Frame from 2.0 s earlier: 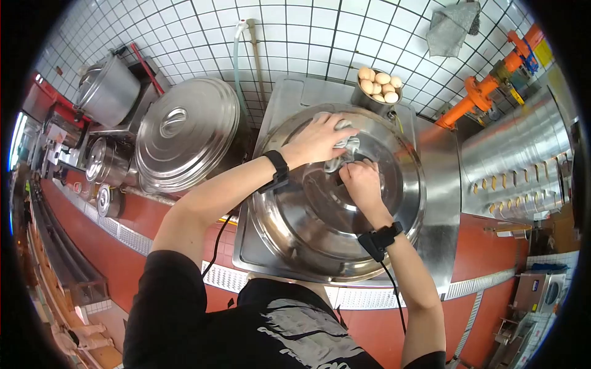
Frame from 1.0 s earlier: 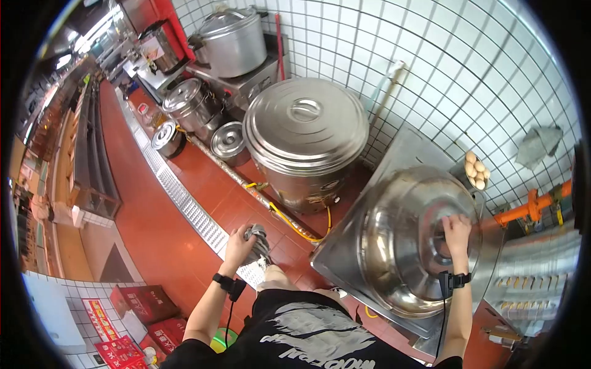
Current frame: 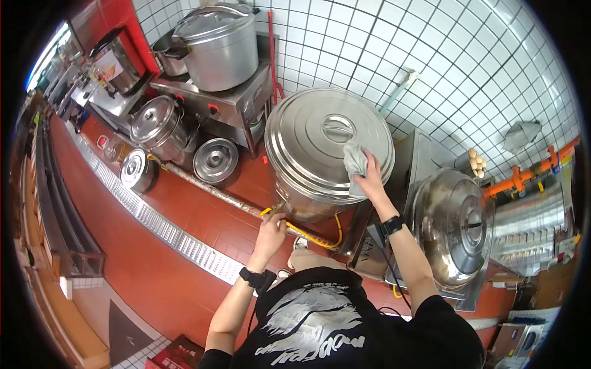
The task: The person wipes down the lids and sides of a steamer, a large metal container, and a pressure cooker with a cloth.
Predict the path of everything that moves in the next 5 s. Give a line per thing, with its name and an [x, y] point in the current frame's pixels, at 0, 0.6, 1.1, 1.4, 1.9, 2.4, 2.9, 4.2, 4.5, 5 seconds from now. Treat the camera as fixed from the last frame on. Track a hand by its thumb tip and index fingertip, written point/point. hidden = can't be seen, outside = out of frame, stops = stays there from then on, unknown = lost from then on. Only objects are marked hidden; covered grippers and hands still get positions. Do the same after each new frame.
grey cleaning cloth: [356, 164] [361, 149] [269, 129] [301, 84] [281, 141] [390, 168] [368, 184] [281, 98] [291, 151] [379, 143]
left hand: [283, 219]/[285, 217] [261, 179]/[261, 176] [249, 147]/[251, 146] [233, 145]/[236, 145] [263, 111]/[267, 107] unknown
right hand: [357, 174]/[365, 150] [353, 155]/[358, 142] [268, 146]/[260, 139] [291, 89]/[292, 83] [272, 160]/[267, 144] [392, 166]/[400, 164] [349, 192]/[366, 179] [274, 113]/[270, 103] [287, 171]/[279, 155] [376, 146]/[385, 135]

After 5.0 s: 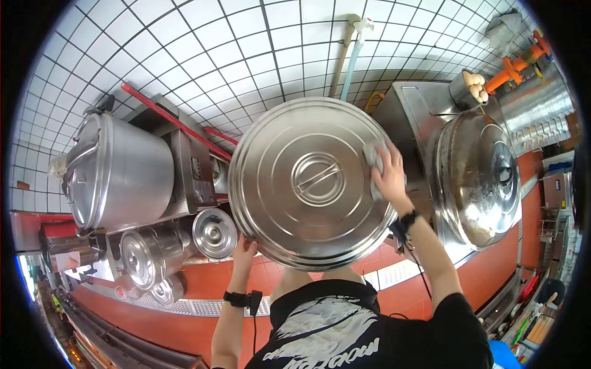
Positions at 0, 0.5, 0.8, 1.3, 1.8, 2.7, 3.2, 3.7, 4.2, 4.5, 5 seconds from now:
grey cleaning cloth: [376, 163] [261, 147] [310, 228] [319, 133] [323, 160] [335, 152] [365, 146] [252, 122] [271, 258] [336, 260] [387, 140]
left hand: [254, 241]/[245, 229] [255, 242]/[244, 228] [255, 242]/[245, 227] [256, 241]/[249, 227] [258, 240]/[249, 226] [256, 241]/[241, 229] [257, 242]/[241, 229] [257, 242]/[244, 228] [223, 248]/[228, 244] [237, 228]/[238, 226] [244, 233]/[241, 228]
right hand: [374, 168]/[378, 147] [261, 167]/[252, 150] [316, 247]/[302, 235] [321, 148]/[313, 130] [334, 172]/[323, 168] [337, 155]/[328, 145] [363, 146]/[361, 131] [250, 122]/[252, 111] [277, 276]/[271, 274] [348, 274]/[338, 269] [389, 132]/[397, 128]

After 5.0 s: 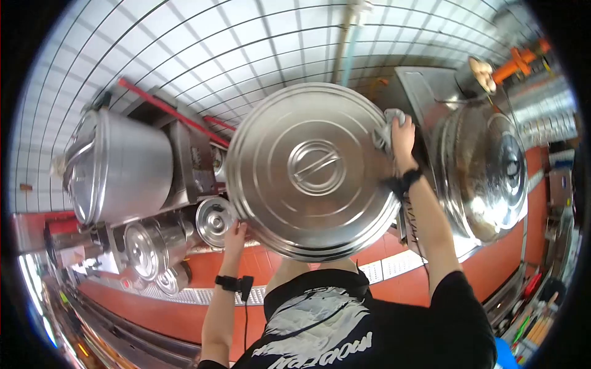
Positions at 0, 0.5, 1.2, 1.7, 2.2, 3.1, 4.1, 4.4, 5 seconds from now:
grey cleaning cloth: [390, 127] [259, 110] [369, 170] [273, 172] [353, 136] [411, 166] [272, 247] [268, 244] [170, 236]
left hand: [243, 223]/[240, 218] [242, 224]/[240, 216] [244, 220]/[233, 208] [244, 220]/[234, 208] [244, 219]/[233, 208] [245, 219]/[235, 209] [207, 308]/[210, 303] [195, 296]/[197, 290] [102, 261]/[102, 253]
right hand: [392, 119]/[400, 115] [258, 123]/[249, 111] [366, 180]/[363, 161] [271, 180]/[262, 170] [347, 156]/[342, 150] [411, 178]/[412, 163] [264, 259]/[254, 245] [258, 251]/[249, 240] [169, 235]/[162, 220]

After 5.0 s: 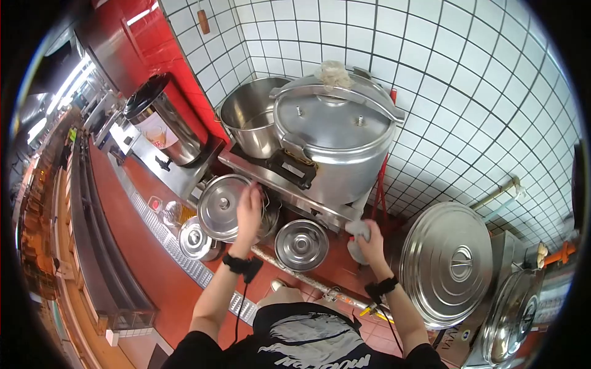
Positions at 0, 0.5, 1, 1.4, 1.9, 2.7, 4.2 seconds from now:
grey cleaning cloth: [358, 239] [333, 169] [312, 119] [317, 120] [273, 118] [303, 87] [277, 95]
left hand: [258, 191]/[258, 183] [278, 163]/[271, 141] [294, 175]/[290, 170] [297, 185]/[294, 174] [279, 186]/[279, 171] [275, 185]/[276, 168] [271, 185]/[273, 168]
right hand: [359, 238]/[364, 223] [338, 183]/[329, 165] [325, 137]/[314, 114] [324, 139]/[314, 117] [285, 127]/[261, 116] [326, 108]/[303, 89] [285, 94]/[272, 97]

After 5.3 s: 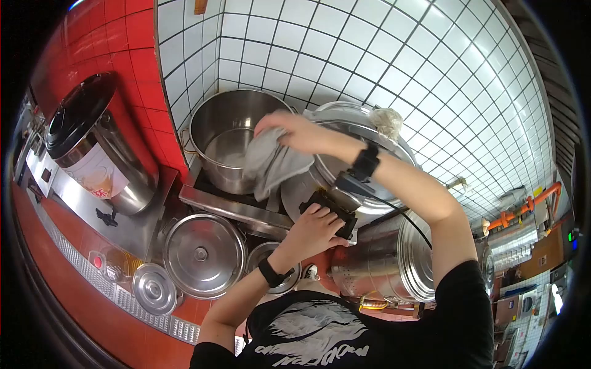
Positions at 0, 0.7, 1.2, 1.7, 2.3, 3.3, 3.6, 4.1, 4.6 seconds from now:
grey cleaning cloth: [272, 159] [316, 115] [390, 122] [408, 168] [413, 141] [426, 175] [432, 193] [420, 206] [407, 200]
left hand: [346, 244]/[337, 226] [345, 244]/[339, 225] [345, 244]/[339, 224] [349, 241]/[341, 224] [339, 215]/[332, 223] [316, 210]/[312, 207] [307, 176]/[290, 177] [297, 132]/[282, 136] [359, 171]/[363, 165]
right hand: [288, 137]/[262, 128] [315, 133]/[293, 123] [403, 133]/[385, 120] [418, 163]/[404, 156] [412, 154]/[414, 136] [427, 168]/[420, 157] [433, 190]/[428, 178] [418, 213]/[421, 194] [399, 216]/[407, 194]

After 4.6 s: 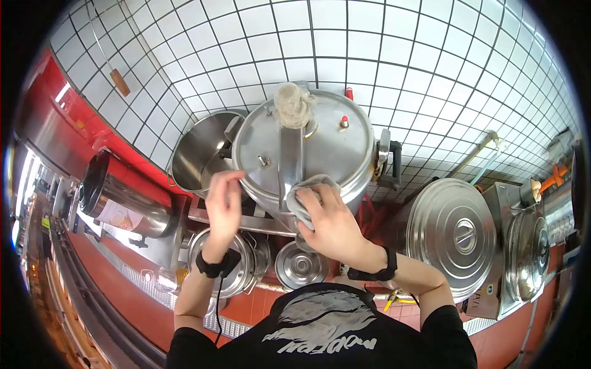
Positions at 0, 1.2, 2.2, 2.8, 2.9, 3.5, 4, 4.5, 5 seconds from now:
grey cleaning cloth: [309, 200] [352, 120] [351, 99] [383, 156] [382, 156] [381, 134] [378, 178] [377, 152] [373, 174]
large aluminium pressure cooker: [303, 155] [303, 155] [303, 155] [303, 155] [303, 155] [303, 157] [307, 155] [305, 167] [307, 167]
left hand: [233, 181]/[238, 173] [282, 215]/[281, 189] [285, 215]/[281, 190] [209, 167]/[210, 155] [203, 153]/[204, 145] [224, 160]/[224, 149] [209, 181]/[210, 177] [221, 176]/[221, 176] [216, 190]/[215, 185]
right hand: [302, 222]/[301, 193] [364, 120]/[340, 114] [368, 104]/[344, 101] [402, 167]/[378, 144] [397, 170]/[379, 141] [393, 151]/[380, 124] [372, 192]/[375, 174] [368, 176]/[380, 152] [365, 182]/[370, 177]

